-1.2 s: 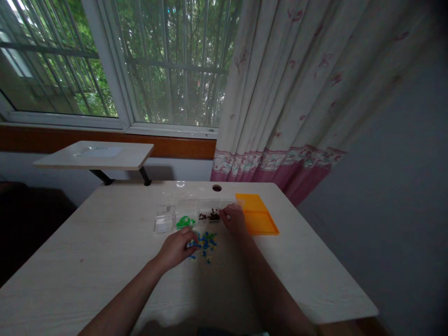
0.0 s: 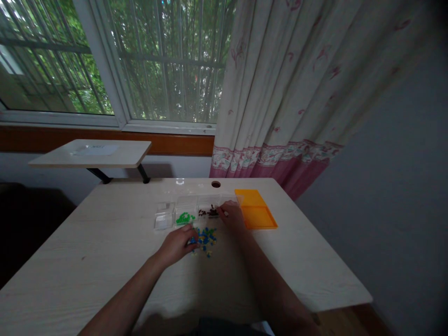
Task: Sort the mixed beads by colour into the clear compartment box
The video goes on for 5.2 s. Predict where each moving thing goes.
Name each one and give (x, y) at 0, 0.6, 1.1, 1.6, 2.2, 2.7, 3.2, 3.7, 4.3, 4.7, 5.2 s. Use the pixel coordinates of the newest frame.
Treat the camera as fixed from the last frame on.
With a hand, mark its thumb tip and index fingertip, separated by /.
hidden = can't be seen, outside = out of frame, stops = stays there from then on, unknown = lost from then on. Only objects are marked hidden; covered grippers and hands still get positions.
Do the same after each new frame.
pinch of blue beads: hidden hidden (199, 226) (205, 215) (210, 215) (238, 206) (233, 211) (232, 216) stops
left hand: (197, 245)/(197, 242) (197, 238)/(195, 240) (199, 227)/(194, 230) (203, 210)/(202, 215) (204, 215)/(205, 220) (196, 224)/(198, 224) (197, 230)/(198, 230) (200, 237)/(203, 234) (204, 237)/(204, 235) (204, 235)/(203, 236) (205, 230)/(203, 234)
right hand: (217, 207)/(221, 215) (215, 204)/(219, 211) (205, 229)/(200, 223) (203, 215)/(201, 208) (213, 214)/(211, 214) (237, 205)/(238, 208) (233, 213)/(233, 212) (235, 213)/(233, 213) (230, 220)/(228, 216) (231, 222)/(228, 217) (229, 228)/(224, 221)

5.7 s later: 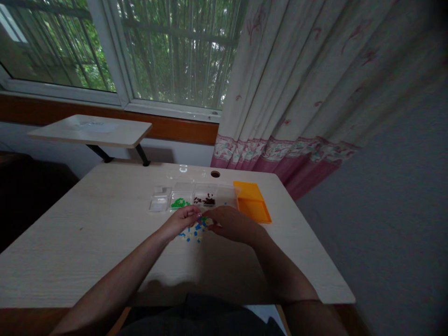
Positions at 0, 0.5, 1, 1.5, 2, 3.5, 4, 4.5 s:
pinch of blue beads: (199, 214) (200, 216) (200, 216) (206, 213) (227, 199) (228, 205) stops
left hand: (202, 214)/(199, 217) (199, 212)/(197, 211) (200, 213)/(197, 212) (200, 212)/(203, 209) (191, 210)/(192, 210) (186, 226)/(188, 222) (188, 222)/(187, 221) (189, 217)/(188, 220)
right hand: (210, 227)/(202, 219) (200, 224)/(199, 217) (203, 220)/(199, 217) (210, 215)/(208, 214) (231, 199)/(230, 200) (232, 203)/(230, 202) stops

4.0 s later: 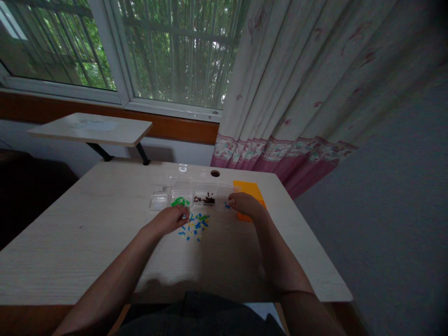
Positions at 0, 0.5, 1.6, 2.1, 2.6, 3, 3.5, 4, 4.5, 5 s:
pinch of blue beads: hidden (190, 215) (196, 206) (196, 205) (200, 203) (214, 192) (226, 190) (230, 197) (232, 198) (229, 204)
left hand: (188, 220)/(187, 220) (189, 216)/(188, 219) (195, 203)/(194, 209) (196, 204)/(194, 209) (194, 201)/(192, 208) (189, 198)/(187, 203) (191, 201)/(192, 205) (188, 200)/(190, 203) (187, 200)/(189, 203) (204, 248)/(210, 222)
right hand: (231, 203)/(229, 202) (231, 202)/(230, 200) (199, 210)/(198, 205) (200, 208)/(199, 207) (204, 206)/(201, 205) (218, 193)/(214, 193) (230, 191)/(229, 192) (233, 197)/(232, 198) (234, 198)/(234, 199) (232, 197)/(236, 200)

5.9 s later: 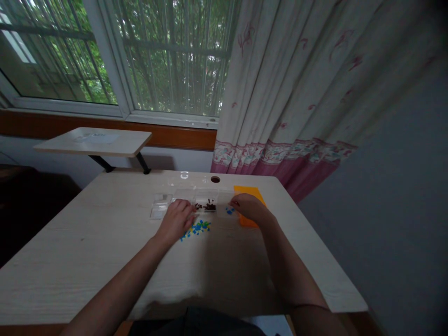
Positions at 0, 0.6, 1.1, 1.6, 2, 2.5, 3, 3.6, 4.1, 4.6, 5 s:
left hand: (194, 216)/(195, 212) (183, 227)/(185, 223) (187, 237)/(185, 231) (189, 236)/(188, 231) (188, 236)/(185, 231) (188, 233)/(184, 233) (187, 230)/(185, 230) (188, 231)/(186, 230) (189, 232)/(188, 231) stops
right hand: (232, 203)/(233, 206) (209, 223)/(208, 224) (207, 225)/(208, 226) (207, 226)/(207, 228) (207, 226)/(207, 228) (205, 228)/(207, 229) stops

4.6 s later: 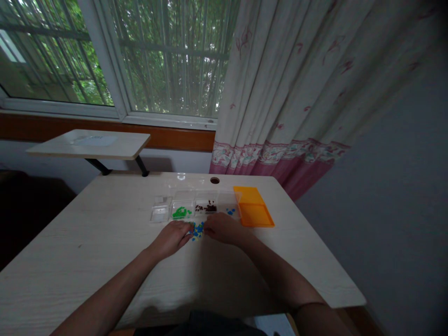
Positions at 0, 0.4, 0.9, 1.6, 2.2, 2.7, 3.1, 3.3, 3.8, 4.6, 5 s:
pinch of blue beads: hidden hidden hidden hidden hidden (187, 226) (195, 234) (194, 235) (202, 222) (230, 208) (229, 208)
left hand: (193, 235)/(193, 234) (192, 233)/(191, 234) (186, 229)/(187, 227) (186, 232)/(188, 228) (186, 228)/(183, 230) (188, 225)/(186, 230) (192, 233)/(192, 222) (193, 235)/(194, 224) (190, 228)/(193, 227) (184, 229)/(187, 226) (184, 231)/(188, 228)
right hand: (206, 231)/(208, 232) (207, 231)/(208, 232) (209, 228)/(209, 229) (209, 229)/(209, 229) (209, 229)/(209, 230) (203, 232)/(199, 230) (195, 239)/(191, 234) (196, 240)/(195, 240) (206, 224)/(205, 225) (235, 206)/(234, 208) (235, 206)/(233, 209)

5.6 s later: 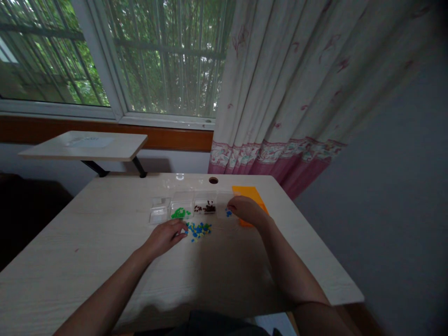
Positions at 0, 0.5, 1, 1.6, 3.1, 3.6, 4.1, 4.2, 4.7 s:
pinch of blue beads: hidden hidden (186, 226) (189, 228) (193, 224) (222, 197) (228, 201) stops
left hand: (186, 234)/(188, 231) (187, 232)/(186, 233) (186, 229)/(185, 231) (187, 226)/(187, 224) (186, 226)/(192, 221) (185, 224)/(188, 221) (185, 225)/(188, 222) (186, 225)/(188, 222) (191, 236)/(192, 231)
right hand: (231, 207)/(230, 209) (229, 208)/(228, 209) (228, 208)/(227, 210) (203, 232)/(200, 231) (199, 231)/(196, 230) (226, 198)/(224, 199) (233, 200)/(231, 201) stops

